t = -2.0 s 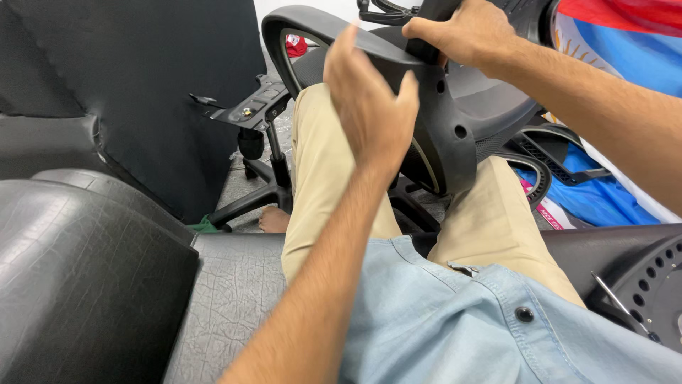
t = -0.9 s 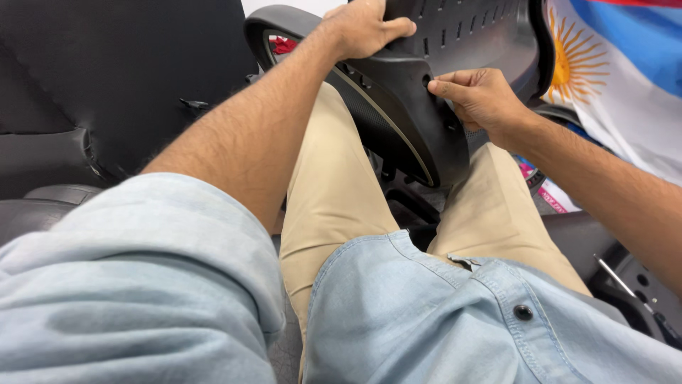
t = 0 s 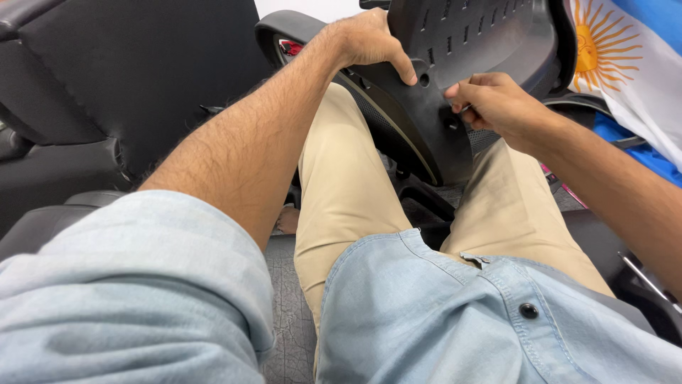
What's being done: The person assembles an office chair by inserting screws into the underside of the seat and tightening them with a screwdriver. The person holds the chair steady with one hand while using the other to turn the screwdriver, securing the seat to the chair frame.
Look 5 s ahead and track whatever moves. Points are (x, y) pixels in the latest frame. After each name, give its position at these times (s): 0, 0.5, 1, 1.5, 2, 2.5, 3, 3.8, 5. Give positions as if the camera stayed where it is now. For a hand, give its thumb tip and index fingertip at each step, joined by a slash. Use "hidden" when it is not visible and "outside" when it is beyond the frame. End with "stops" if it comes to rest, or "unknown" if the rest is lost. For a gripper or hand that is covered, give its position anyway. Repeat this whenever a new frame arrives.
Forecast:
black office chair seat with backrest: (439, 62) (441, 61) (439, 57) (438, 49) (433, 50) (435, 53) (436, 54) (446, 57) (444, 58)
small metal screw: hidden (452, 105) (448, 102) (427, 78) (420, 80) (427, 77) (424, 77) (435, 79) hidden
black-handled screwdriver: (664, 298) (664, 298) (664, 298) (664, 298) (664, 298) (664, 298) (664, 298) (664, 298) (521, 119)
left hand: (401, 85)/(386, 47) (404, 84)/(388, 47) (425, 39)/(409, 31) (409, 74)/(392, 41) (392, 87)/(377, 51) (395, 86)/(379, 44) (399, 86)/(379, 51) (426, 80)/(393, 46) (420, 86)/(393, 53)
right hand: (450, 93)/(449, 103) (470, 101)/(465, 89) (458, 96)/(454, 89) (424, 83)/(428, 73) (425, 86)/(422, 74) (435, 78)/(434, 72) (430, 73)/(443, 62) (609, 160)/(614, 160) (534, 129)/(521, 129)

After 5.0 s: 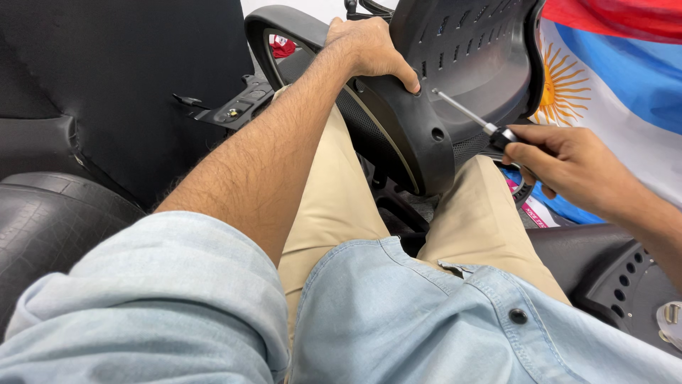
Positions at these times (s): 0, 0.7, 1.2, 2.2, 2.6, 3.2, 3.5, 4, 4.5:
black-handled screwdriver: (501, 137) (490, 118) (490, 120) (485, 132) (484, 137) (497, 120) (497, 125) (493, 130) (489, 133)
left hand: (407, 96)/(383, 62) (404, 97)/(377, 63) (405, 95)/(377, 63) (409, 99)/(384, 68) (412, 99)/(391, 73) (411, 107)/(391, 79) (403, 113)/(387, 86) (429, 65)/(386, 89) (422, 63)/(378, 92)
right hand: (510, 148)/(497, 147) (499, 145)/(494, 107) (496, 145)/(492, 108) (490, 155)/(500, 129) (489, 152)/(488, 142) (506, 141)/(515, 118) (506, 125)/(501, 141) (494, 133)/(505, 150) (487, 127)/(487, 152)

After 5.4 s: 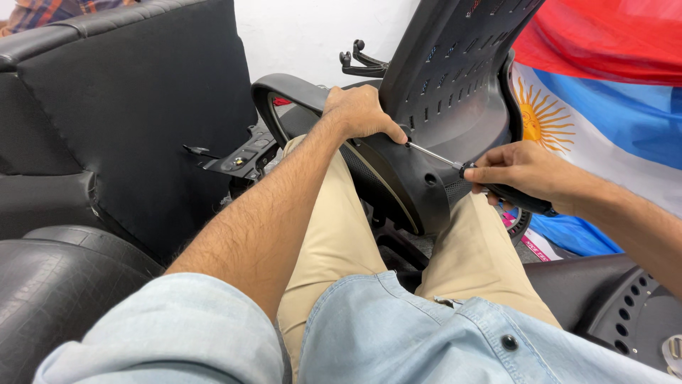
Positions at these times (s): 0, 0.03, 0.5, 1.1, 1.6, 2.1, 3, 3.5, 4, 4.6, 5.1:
right hand: (468, 177)/(472, 188) (468, 175)/(471, 188) (469, 176)/(476, 181) (469, 171)/(477, 177) (470, 168)/(478, 175) (467, 171)/(473, 179) (467, 172)/(477, 158) (461, 180)/(472, 174) (459, 172)/(472, 177) (462, 171)/(472, 175) (462, 173)/(474, 183)

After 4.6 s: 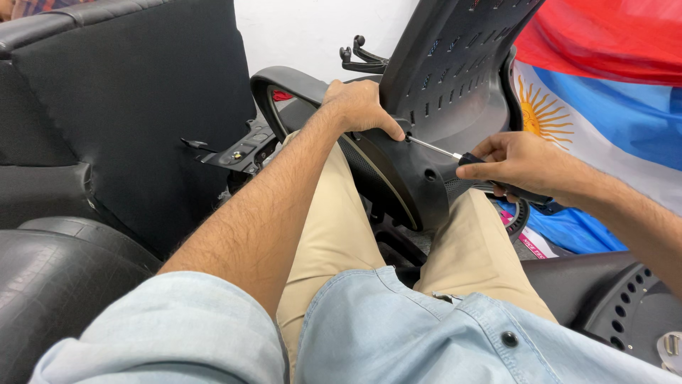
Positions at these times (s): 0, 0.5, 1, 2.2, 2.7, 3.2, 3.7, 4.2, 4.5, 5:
right hand: (462, 169)/(472, 173) (462, 170)/(474, 181) (473, 164)/(485, 184) (468, 175)/(479, 166) (467, 167)/(472, 168) (462, 160)/(468, 183) (463, 161)/(474, 169) (474, 171)/(481, 157) (476, 166)/(481, 157) (468, 170)/(482, 159)

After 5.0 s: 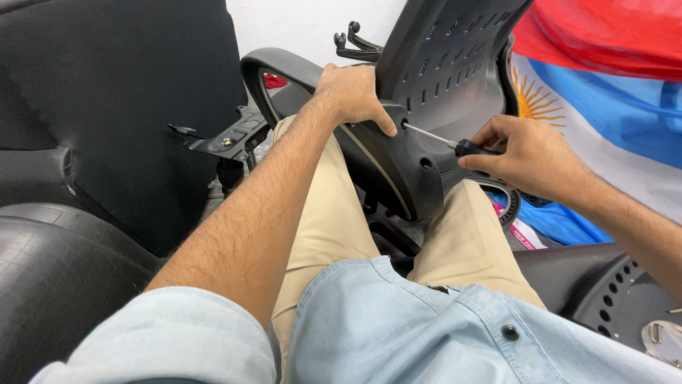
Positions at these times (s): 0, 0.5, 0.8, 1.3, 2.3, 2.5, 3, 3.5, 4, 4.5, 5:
right hand: (465, 163)/(478, 151) (456, 164)/(468, 161) (456, 154)/(462, 164) (469, 164)/(477, 155) (468, 165)/(475, 157) (466, 167)/(473, 146) (471, 165)/(473, 155) (478, 154)/(477, 156) (470, 158)/(477, 142) (462, 164)/(474, 154) (468, 147)/(460, 164)

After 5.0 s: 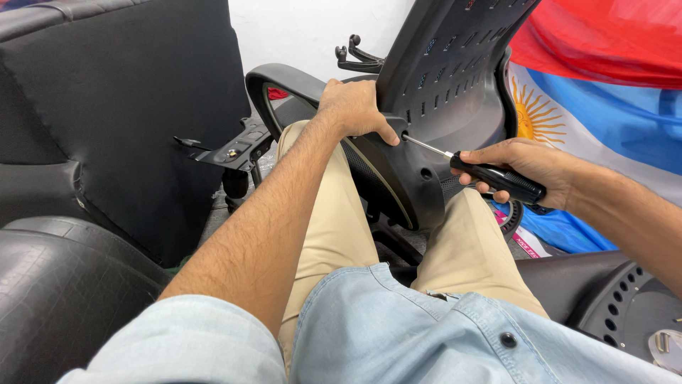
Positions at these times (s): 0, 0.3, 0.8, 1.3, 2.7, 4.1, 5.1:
right hand: (466, 154)/(459, 171) (469, 169)/(471, 161) (461, 174)/(470, 165) (463, 176)/(471, 169) (475, 181)/(475, 159) (466, 167)/(471, 163) (461, 164)/(470, 174)

